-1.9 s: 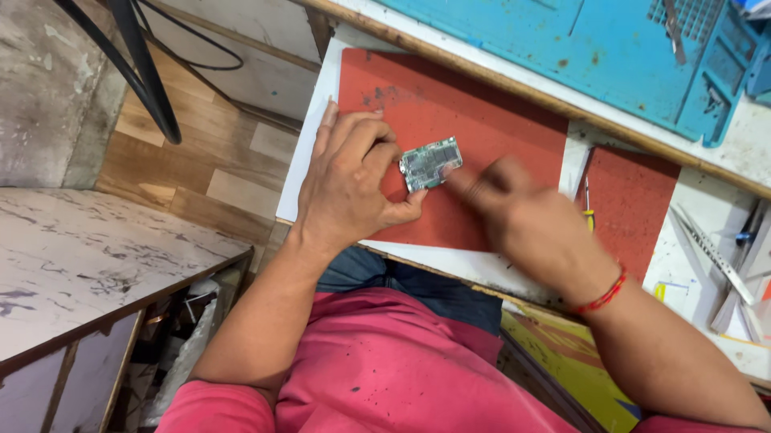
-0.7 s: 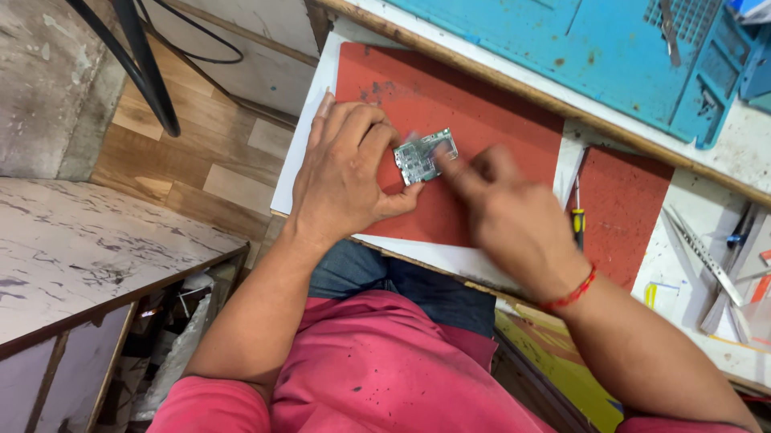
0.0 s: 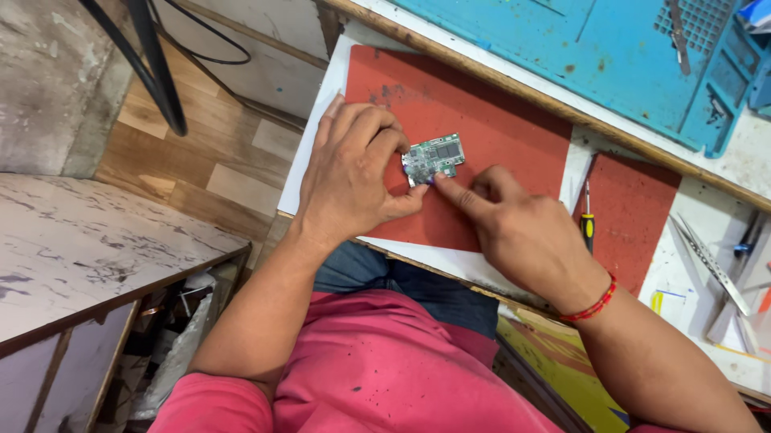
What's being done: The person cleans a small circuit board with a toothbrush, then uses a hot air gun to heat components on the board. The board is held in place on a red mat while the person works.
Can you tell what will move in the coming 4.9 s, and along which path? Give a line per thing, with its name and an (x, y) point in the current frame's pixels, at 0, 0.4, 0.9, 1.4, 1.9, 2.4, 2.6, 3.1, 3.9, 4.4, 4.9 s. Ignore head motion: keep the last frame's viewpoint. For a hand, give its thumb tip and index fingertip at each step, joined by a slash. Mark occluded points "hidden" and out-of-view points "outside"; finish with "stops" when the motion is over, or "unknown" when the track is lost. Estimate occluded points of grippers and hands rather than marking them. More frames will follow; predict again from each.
purple toothbrush: (428, 176) (436, 154) (451, 146) (456, 138) (451, 144) (434, 162) (430, 168) (432, 168) (441, 160) (461, 131) (450, 134)
right hand: (487, 205)/(441, 172) (489, 205)/(447, 159) (499, 197)/(461, 151) (496, 193)/(468, 147) (498, 199)/(465, 149) (481, 203)/(452, 165) (477, 208)/(445, 169) (482, 205)/(453, 171) (493, 208)/(454, 162) (496, 192)/(472, 143) (480, 190)/(459, 143)

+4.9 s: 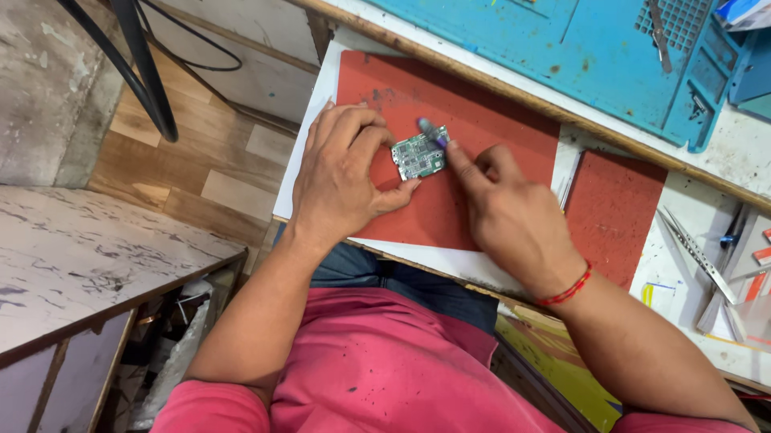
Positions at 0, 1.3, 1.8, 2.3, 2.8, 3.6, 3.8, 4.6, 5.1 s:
purple toothbrush: (438, 138) (424, 164) (449, 136) (438, 137) (437, 158) (425, 165) (423, 175) (404, 171) (404, 167)
right hand: (469, 192)/(448, 147) (470, 204)/(437, 164) (480, 189)/(459, 146) (474, 186)/(449, 147) (482, 198)/(449, 158) (478, 201)/(441, 166) (473, 205)/(437, 178) (458, 202)/(419, 170) (462, 203)/(424, 164)

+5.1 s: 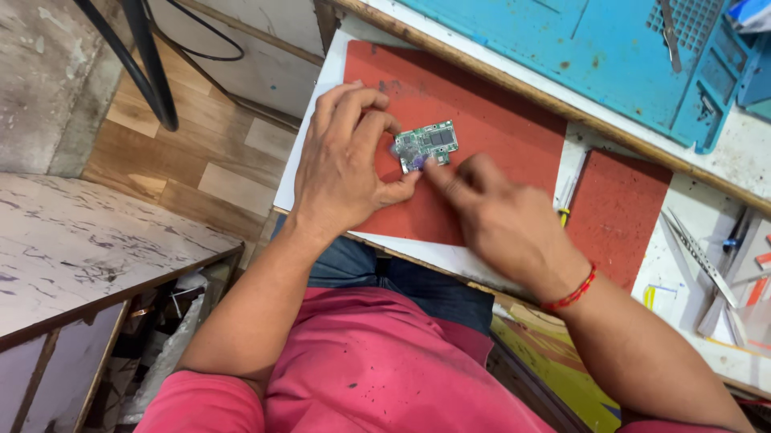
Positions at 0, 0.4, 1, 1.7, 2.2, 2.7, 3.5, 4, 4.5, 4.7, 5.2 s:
purple toothbrush: (413, 160) (434, 134) (427, 161) (451, 132) (446, 125) (460, 121) (461, 124) (455, 125) (447, 120) (437, 145) (435, 154)
right hand: (471, 198)/(433, 158) (476, 187)/(447, 139) (478, 197)/(442, 163) (494, 181)/(462, 138) (478, 177)/(454, 132) (502, 173)/(474, 129) (496, 177)/(472, 134) (490, 175)/(469, 133) (480, 169)/(459, 129) (488, 188)/(456, 148) (485, 194)/(452, 155)

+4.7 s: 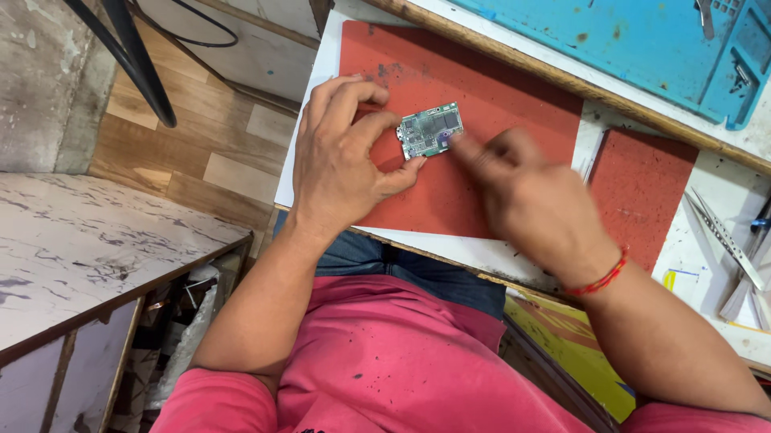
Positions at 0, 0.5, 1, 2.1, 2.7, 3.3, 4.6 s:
purple toothbrush: (440, 137) (438, 146) (417, 148) (464, 114) (455, 121) (432, 149) (440, 147)
right hand: (494, 180)/(459, 140) (491, 186)/(455, 147) (468, 182)/(431, 147) (491, 163)/(474, 126) (493, 173)/(468, 128) (485, 191)/(449, 149) (494, 196)/(459, 147)

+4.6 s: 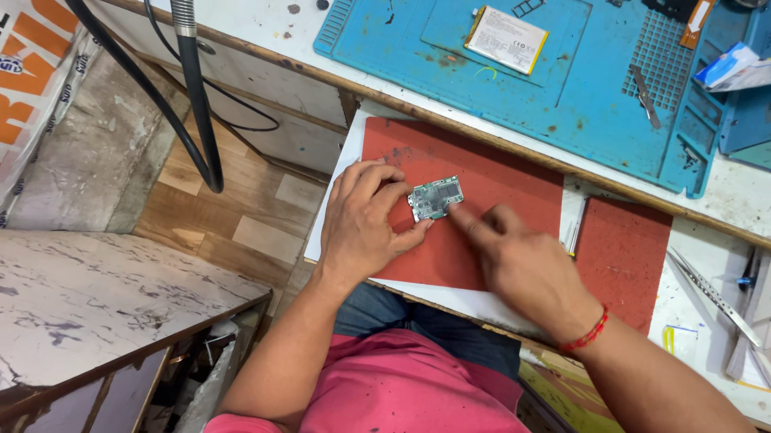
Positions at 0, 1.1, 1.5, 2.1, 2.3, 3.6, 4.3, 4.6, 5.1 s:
purple toothbrush: (442, 206) (431, 208) (441, 193) (451, 176) (426, 202) (419, 209) (450, 184) (437, 201) (430, 199)
right hand: (491, 247)/(458, 205) (481, 244)/(444, 207) (488, 238)/(451, 194) (487, 220)/(462, 183) (475, 232)/(443, 196) (467, 236)/(434, 205) (493, 221)/(462, 185) (483, 238)/(448, 201) (475, 237)/(442, 200)

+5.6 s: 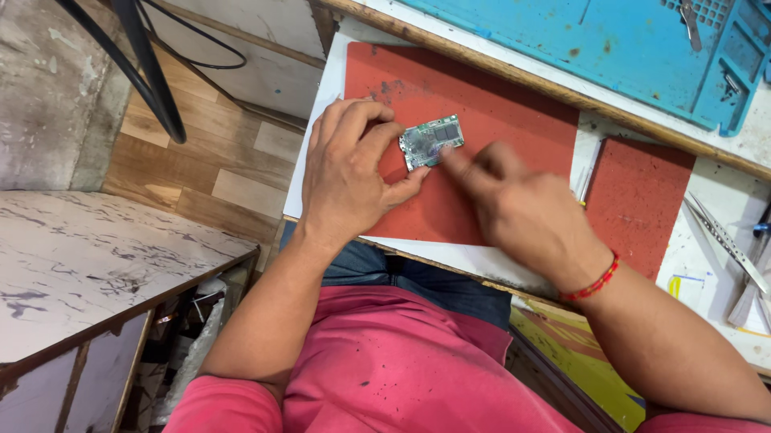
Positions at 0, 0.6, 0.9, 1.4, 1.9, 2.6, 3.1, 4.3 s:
purple toothbrush: (431, 149) (446, 150) (456, 137) (439, 155) (422, 159) (432, 158) (451, 142) (452, 126)
right hand: (484, 194)/(448, 153) (497, 194)/(464, 150) (495, 182)/(470, 141) (494, 196)/(457, 154) (480, 192)/(437, 153) (483, 195)/(446, 156) (501, 194)/(462, 144) (485, 190)/(464, 138)

